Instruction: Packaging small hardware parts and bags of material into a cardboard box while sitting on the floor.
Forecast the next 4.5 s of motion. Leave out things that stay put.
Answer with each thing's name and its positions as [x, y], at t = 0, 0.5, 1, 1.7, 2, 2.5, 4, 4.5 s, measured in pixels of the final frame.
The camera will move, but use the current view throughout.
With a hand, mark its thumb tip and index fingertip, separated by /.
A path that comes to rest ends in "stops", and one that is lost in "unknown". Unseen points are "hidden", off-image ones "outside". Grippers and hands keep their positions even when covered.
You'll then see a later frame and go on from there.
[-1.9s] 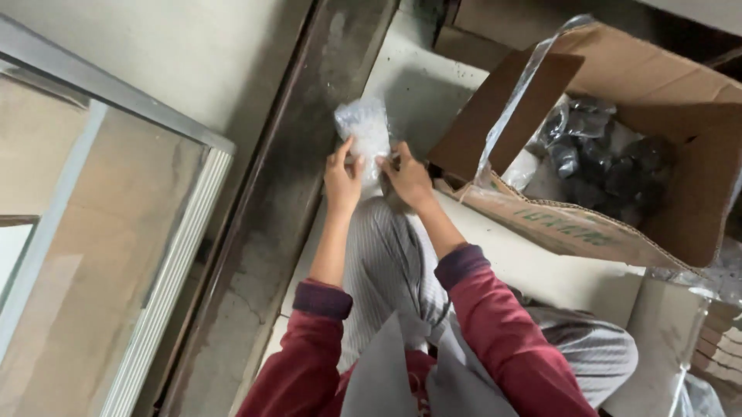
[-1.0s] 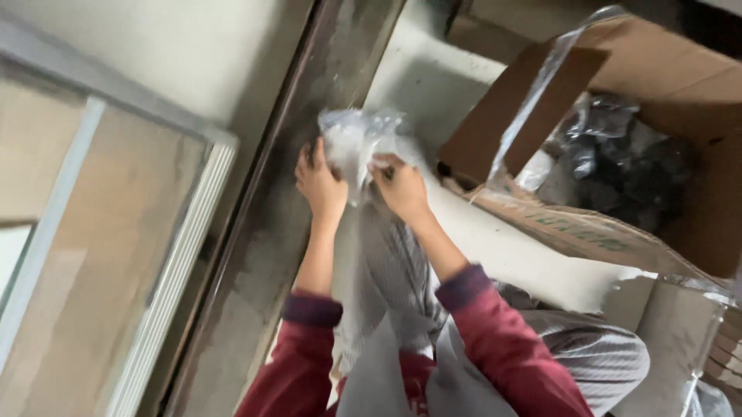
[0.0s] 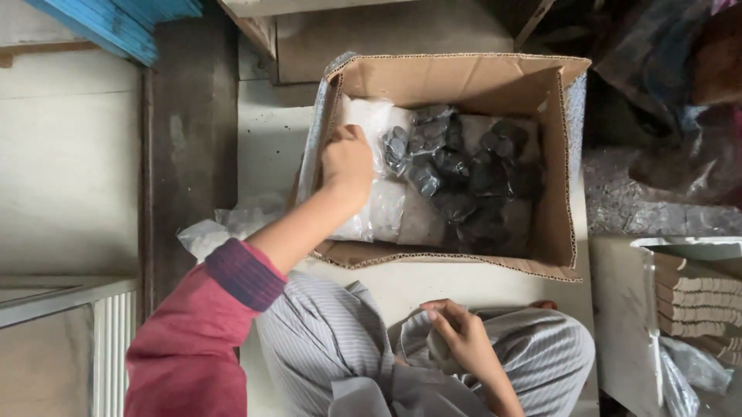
clear bag of white granules: [366, 123] [379, 125] [393, 321] outside outside outside [356, 356] [387, 400]
olive-grey wiping cloth: [441, 342] [444, 348] [559, 365] outside [456, 379] outside outside outside
left hand: [354, 148]/[345, 127] [386, 150]/[370, 103] [340, 324]/[407, 281] outside/[422, 394] outside/[405, 388] outside/[388, 344] [322, 354]/[396, 306] [358, 361]/[419, 310]
right hand: [432, 312]/[422, 310] [443, 316]/[433, 317] [602, 379]/[577, 341] outside/[508, 406] [453, 395]/[444, 351] outside/[507, 355] outside outside/[439, 416]

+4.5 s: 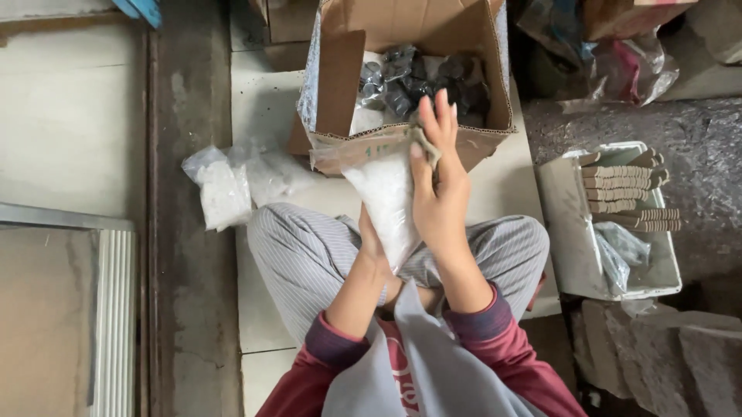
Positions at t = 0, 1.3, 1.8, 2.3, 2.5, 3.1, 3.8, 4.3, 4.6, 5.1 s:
clear bag of white granules: [385, 203] [379, 191] [393, 213] [414, 226] [393, 239] [414, 204] [413, 217] [411, 212] [394, 219] [414, 229]
olive-grey wiping cloth: [424, 148] [379, 246] [440, 176] [420, 183] [429, 216] [512, 185] [443, 214] [469, 196] [423, 222] [571, 186]
left hand: [362, 157]/[403, 124] [381, 167]/[389, 139] [363, 200]/[388, 161] [382, 190]/[370, 154] [385, 178]/[380, 154] [434, 222]/[406, 182] [427, 217]/[417, 196] [426, 217]/[406, 194] [408, 225]/[390, 200] [427, 240]/[406, 214]
right hand: [419, 145]/[423, 101] [384, 265]/[364, 245] [436, 166]/[434, 136] [444, 204]/[426, 220] [417, 219]/[425, 253] [545, 177]/[531, 153] [437, 211]/[440, 198] [465, 204]/[473, 163] [417, 217]/[421, 186] [612, 142]/[583, 137]

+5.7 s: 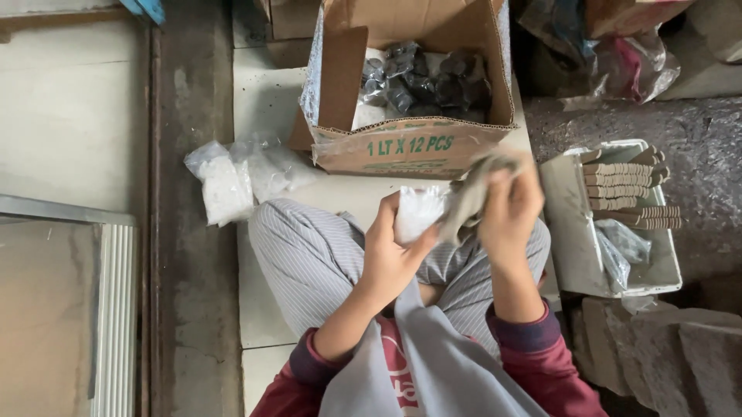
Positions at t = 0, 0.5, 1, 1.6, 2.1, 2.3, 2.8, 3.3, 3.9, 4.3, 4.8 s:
clear bag of white granules: [419, 213] [411, 184] [394, 189] [362, 182] [378, 190] [382, 191] [381, 189] [415, 200] [409, 231] [406, 228] [410, 222]
olive-grey wiping cloth: [473, 195] [386, 203] [505, 189] [443, 204] [456, 207] [467, 208] [448, 253] [438, 245] [432, 254] [458, 231] [464, 202]
left hand: [439, 223]/[417, 195] [346, 186]/[392, 176] [373, 167]/[376, 159] [406, 194]/[350, 167] [413, 199]/[356, 172] [405, 202]/[356, 177] [391, 192]/[359, 167] [397, 180]/[397, 202] [414, 206]/[413, 224] [399, 210]/[395, 224] [397, 199]/[402, 222]
right hand: [497, 165]/[491, 166] [376, 225]/[380, 179] [533, 200]/[525, 194] [431, 202]/[434, 201] [451, 191]/[448, 196] [453, 199]/[469, 160] [439, 210]/[435, 210] [429, 201]/[436, 206] [410, 220]/[408, 224] [472, 179]/[454, 189] [486, 184]/[479, 154]

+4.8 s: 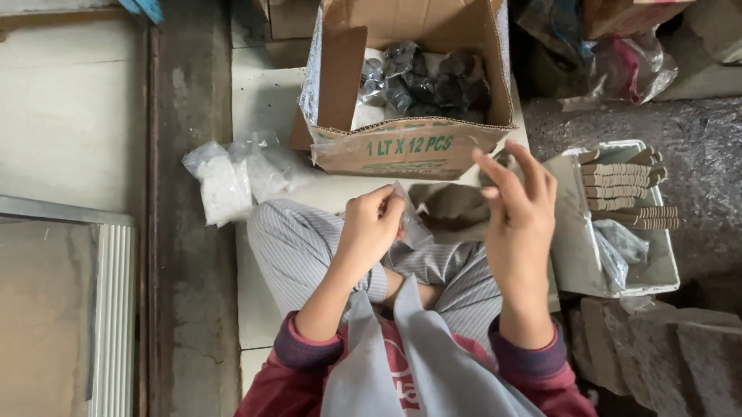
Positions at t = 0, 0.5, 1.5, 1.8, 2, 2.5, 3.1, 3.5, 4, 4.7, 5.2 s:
clear bag of white granules: [409, 222] [415, 214] [410, 224] [408, 222] [404, 207] [409, 233] [407, 218] [414, 224] [416, 229] [406, 217] [399, 227]
olive-grey wiping cloth: [464, 203] [515, 204] [427, 204] [422, 205] [446, 197] [433, 207] [433, 203] [438, 207] [449, 209] [441, 225] [441, 240]
left hand: [397, 199]/[402, 222] [400, 193]/[394, 218] [410, 188]/[402, 221] [401, 194]/[394, 222] [400, 194]/[396, 189] [411, 191]/[408, 200] [417, 204]/[400, 193] [412, 185]/[401, 213] [423, 185]/[412, 198] [399, 183]/[395, 195] [397, 191]/[391, 201]
right hand: [485, 184]/[479, 154] [557, 202]/[562, 159] [420, 222]/[426, 196] [420, 210]/[420, 180] [437, 200]/[447, 156] [430, 212]/[434, 162] [421, 205]/[428, 177] [418, 208]/[427, 169] [424, 223]/[438, 158] [412, 241]/[430, 223] [413, 258]/[420, 223]

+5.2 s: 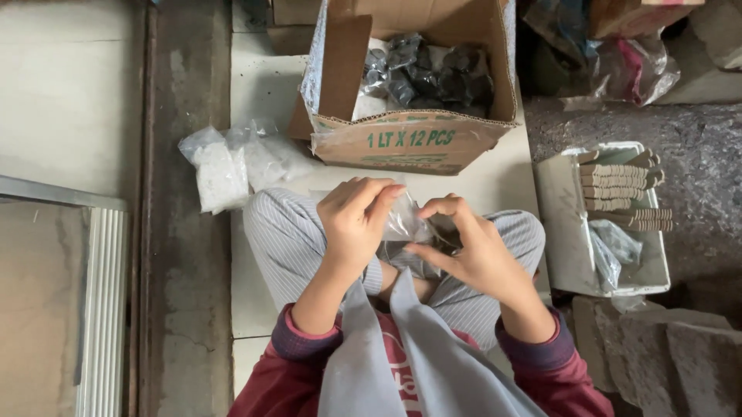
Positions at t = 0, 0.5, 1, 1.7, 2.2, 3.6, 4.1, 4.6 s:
clear bag of white granules: [402, 218] [359, 204] [373, 219] [371, 232] [366, 190] [383, 159] [409, 166] [405, 158]
olive-grey wiping cloth: [444, 232] [388, 211] [421, 221] [416, 207] [442, 170] [440, 209] [484, 166] [403, 186]
left hand: [403, 180]/[396, 191] [350, 145]/[369, 163] [339, 159]/[356, 180] [342, 168]/[357, 179] [333, 138]/[349, 152] [384, 152]/[394, 128] [357, 153]/[399, 137] [352, 139]/[403, 177]
right hand: [415, 250]/[424, 214] [377, 259]/[376, 210] [416, 220]/[432, 200] [400, 225]/[385, 191] [441, 210]/[444, 166] [455, 174]/[447, 149] [486, 213]/[489, 166] [392, 234]/[381, 208]

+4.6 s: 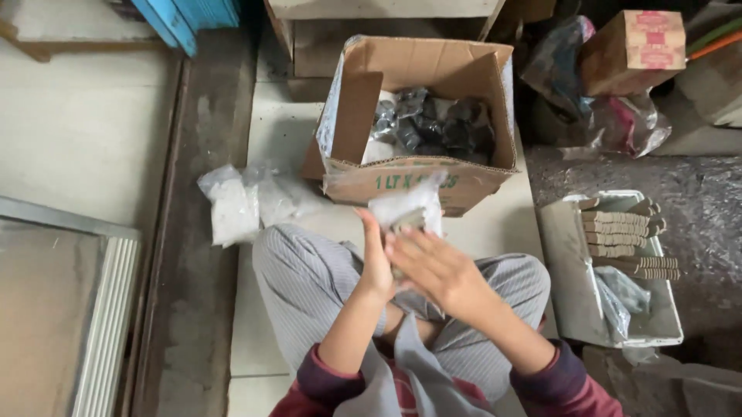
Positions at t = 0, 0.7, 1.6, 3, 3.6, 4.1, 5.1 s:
clear bag of white granules: [408, 208] [417, 209] [396, 216] [261, 178] [262, 189] stops
olive-grey wiping cloth: [406, 232] [459, 226] [387, 233] [285, 198] [361, 237] [395, 244] hidden
left hand: [360, 189]/[407, 224] [402, 201]/[366, 185] [352, 224]/[403, 200] [265, 204]/[255, 186] [323, 193]/[310, 170] [400, 197]/[400, 184] [393, 190]/[397, 182]
right hand: [395, 278]/[385, 252] [449, 220]/[451, 211] [350, 226]/[385, 195] [278, 199]/[301, 193] [384, 241]/[380, 236] [468, 195]/[463, 174] [392, 198]/[406, 178]

